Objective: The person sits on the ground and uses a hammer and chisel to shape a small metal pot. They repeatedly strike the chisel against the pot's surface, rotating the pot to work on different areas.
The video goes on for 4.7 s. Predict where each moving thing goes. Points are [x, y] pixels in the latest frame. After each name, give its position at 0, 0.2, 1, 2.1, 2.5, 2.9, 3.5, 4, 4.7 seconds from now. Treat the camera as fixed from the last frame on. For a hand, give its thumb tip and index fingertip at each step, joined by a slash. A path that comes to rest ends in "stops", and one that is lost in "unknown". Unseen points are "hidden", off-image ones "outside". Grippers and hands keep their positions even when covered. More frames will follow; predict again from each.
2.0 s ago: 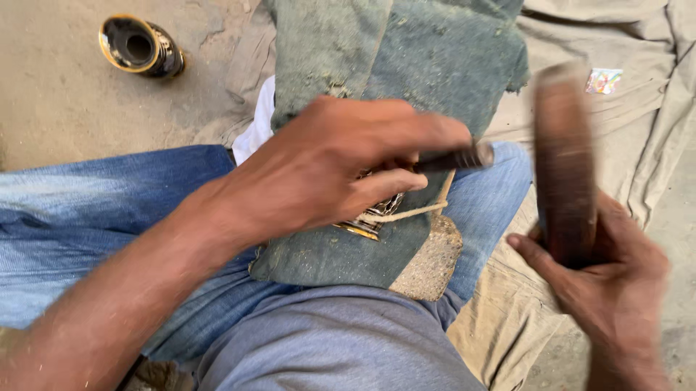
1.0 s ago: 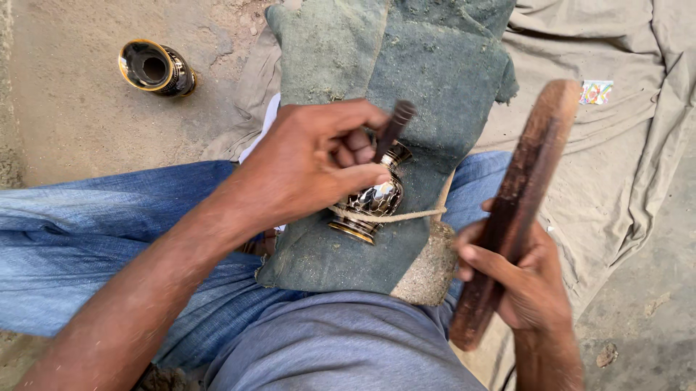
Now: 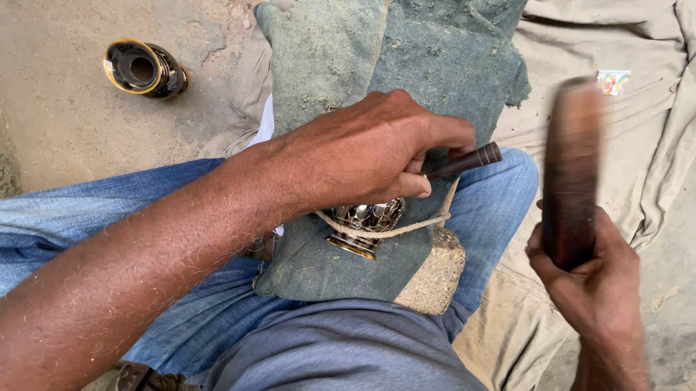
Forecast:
dark-handled metal chisel: [457, 165] [456, 165] [460, 155] [448, 155] [443, 152] [431, 151] [421, 152] [407, 162] [343, 210]
wooden mallet stick: [571, 185] [637, 181] [599, 197] [567, 174] [562, 164] [633, 113] [652, 109] [583, 137] [527, 135]
left hand: [430, 194]/[455, 159] [425, 194]/[459, 157] [430, 189]/[464, 153] [423, 189]/[443, 147] [416, 185]/[437, 144] [417, 190]/[432, 142] [409, 195]/[419, 145] [401, 202]/[400, 151] [342, 237]/[343, 199]
right hand: [531, 248]/[548, 207] [553, 246]/[572, 210] [550, 252]/[580, 212] [558, 223]/[577, 201] [565, 211]/[590, 187] [590, 205]/[617, 178] [612, 192]/[607, 153] [613, 187]/[617, 193] [491, 216]/[498, 170]

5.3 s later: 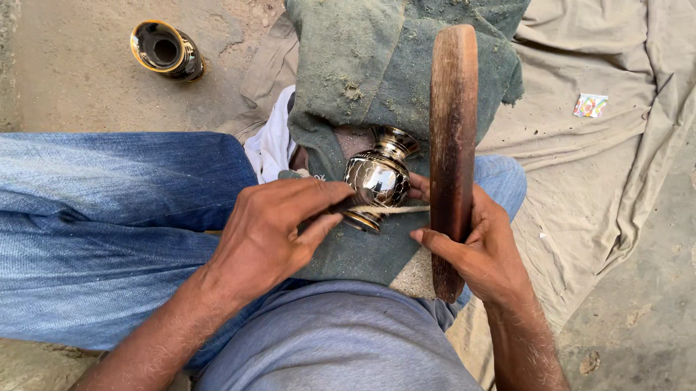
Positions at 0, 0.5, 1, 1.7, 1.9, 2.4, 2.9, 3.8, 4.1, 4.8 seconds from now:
dark-handled metal chisel: [339, 203] [385, 132] [374, 124] [396, 124] [409, 129] [431, 136] [440, 142] [436, 164] [447, 172] [447, 179]
wooden mallet stick: [452, 163] [586, 148] [530, 80] [509, 100] [525, 114] [613, 125] [576, 154] [532, 190] [611, 191] [517, 235]
small black and gold engraved metal pot: [377, 179] [393, 185] stops
left hand: [338, 224]/[344, 190] [397, 167]/[384, 142] [390, 153]/[373, 122] [401, 159]/[394, 119] [406, 162]/[407, 118] [420, 172]/[433, 129] [419, 170]/[432, 134] [416, 188]/[441, 152] [419, 196]/[441, 162] [415, 191]/[449, 160]
right hand: [416, 234]/[421, 178] [510, 220]/[549, 180] [558, 137]/[570, 111] [543, 143]/[554, 136] [551, 158]/[567, 155] [564, 199]/[585, 193] [550, 224]/[570, 213] [529, 251]/[552, 212] [531, 248]/[561, 233] [499, 292]/[515, 278]

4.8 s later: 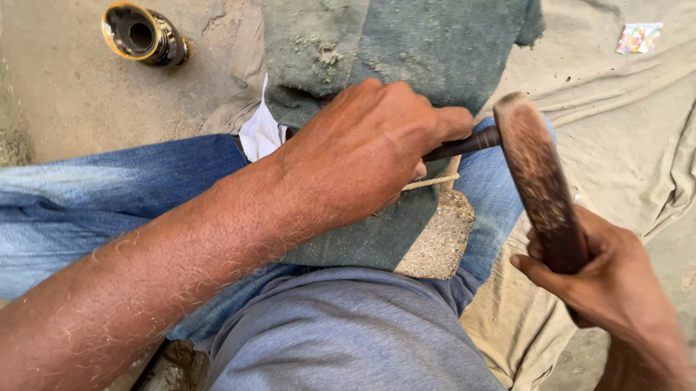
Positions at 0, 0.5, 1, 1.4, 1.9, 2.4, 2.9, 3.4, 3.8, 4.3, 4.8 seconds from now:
dark-handled metal chisel: [457, 146] [455, 166] [457, 186] [337, 152] [325, 156] [461, 170] [473, 195] [476, 234] [475, 228] [470, 203] [466, 200]
wooden mallet stick: [546, 201] [545, 219] [596, 278] [586, 208] [519, 158] [574, 243] [545, 287] [562, 304] [544, 288] [557, 268] [618, 286]
left hand: [421, 163]/[458, 124] [437, 168]/[450, 159] [417, 188]/[475, 171] [345, 176]/[363, 131] [327, 192]/[336, 147] [423, 188]/[478, 154] [422, 203]/[495, 198] [475, 221]/[462, 222] [455, 214]/[464, 220] [423, 187]/[471, 200] [427, 202]/[489, 197]
right hand: [526, 264]/[544, 249] [492, 264]/[509, 262] [499, 268]/[512, 265] [486, 242]/[504, 209] [442, 238]/[456, 209] [480, 282]/[504, 267] [473, 296]/[495, 294] [487, 295]/[504, 301] [483, 285]/[497, 293] [498, 286]/[521, 285] [525, 290]/[546, 288]

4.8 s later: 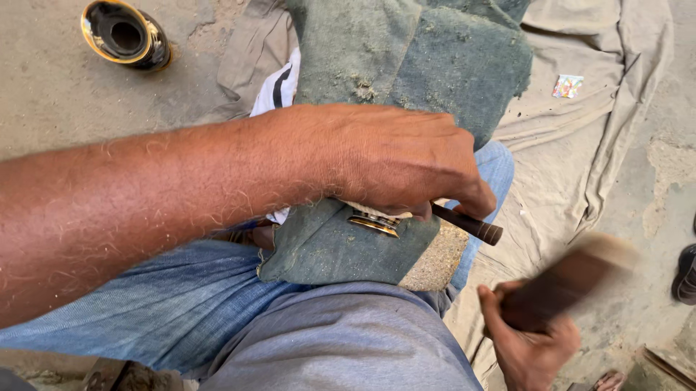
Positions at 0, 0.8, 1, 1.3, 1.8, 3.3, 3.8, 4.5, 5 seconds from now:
dark-handled metal chisel: [462, 220] [428, 121] [431, 117] [385, 111] [375, 110] [425, 120] [439, 135] [490, 111] [443, 123]
wooden mallet stick: [560, 287] [557, 223] [605, 234] [614, 101] [539, 25] [535, 108] [605, 114] [609, 240] [548, 215]
left hand: [427, 221]/[482, 218] [421, 161]/[434, 114] [421, 156]/[430, 112] [398, 140]/[381, 109] [390, 145]/[373, 108] [412, 159]/[424, 114] [425, 175]/[440, 125] [469, 168]/[503, 73] [427, 164]/[444, 120]
right hand: [488, 293]/[505, 291] [511, 247]/[531, 221] [571, 244]/[618, 213] [541, 177]/[560, 171] [571, 78]/[571, 13] [554, 146]/[556, 96] [565, 177]/[564, 130] [570, 228]/[610, 173] [510, 243]/[524, 229]

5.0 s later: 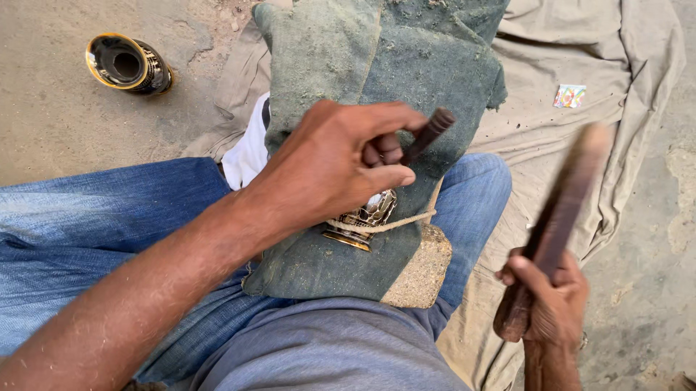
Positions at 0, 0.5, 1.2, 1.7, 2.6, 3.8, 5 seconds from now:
dark-handled metal chisel: [424, 138] [439, 168] [437, 167] [441, 170] [446, 176] [335, 220] [333, 142]
wooden mallet stick: [552, 230] [595, 225] [608, 186] [546, 213] [597, 214] [451, 313] hidden
left hand: [410, 179]/[426, 135] [414, 196]/[440, 152] [413, 196]/[451, 150] [414, 201]/[458, 148] [409, 196]/[468, 156] [323, 239]/[325, 212] [344, 183]/[346, 150]
right hand: [514, 259]/[529, 244] [527, 257]/[571, 206] [542, 255]/[563, 228] [535, 267]/[558, 226] [533, 260]/[558, 229] [458, 242]/[457, 231] [422, 257]/[426, 221]

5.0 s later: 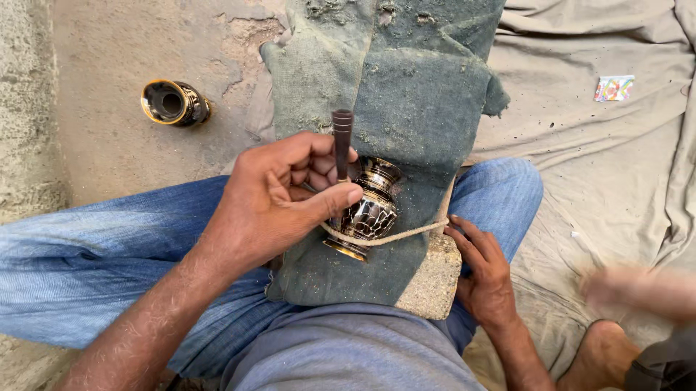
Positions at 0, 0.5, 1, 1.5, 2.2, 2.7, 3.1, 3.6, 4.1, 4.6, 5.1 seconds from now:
dark-handled metal chisel: [341, 157] [368, 149] [410, 150] [420, 170] [426, 149] [430, 168] [437, 172] [442, 172] [439, 169] [436, 165] [434, 166]
wooden mallet stick: hidden [606, 273] [587, 255] [592, 181] [540, 199] [617, 196] [580, 186] [594, 188] [608, 172] [588, 178] [682, 188]
left hand: [353, 196]/[355, 163] [377, 183]/[378, 152] [405, 189]/[412, 158] [404, 200]/[412, 170] [405, 186]/[425, 148] [404, 200]/[431, 151] [415, 202]/[444, 153] [418, 203]/[445, 154] [417, 201]/[440, 152] [417, 202]/[443, 143] [419, 204]/[441, 151]
right hand: [453, 266]/[455, 229] outside [512, 258]/[526, 240] [519, 232]/[544, 216] [482, 248]/[502, 213] [533, 244]/[563, 214] [591, 227]/[615, 191] [611, 229]/[629, 198] [615, 236]/[630, 217] [613, 226]/[634, 188] [619, 193]/[633, 185]

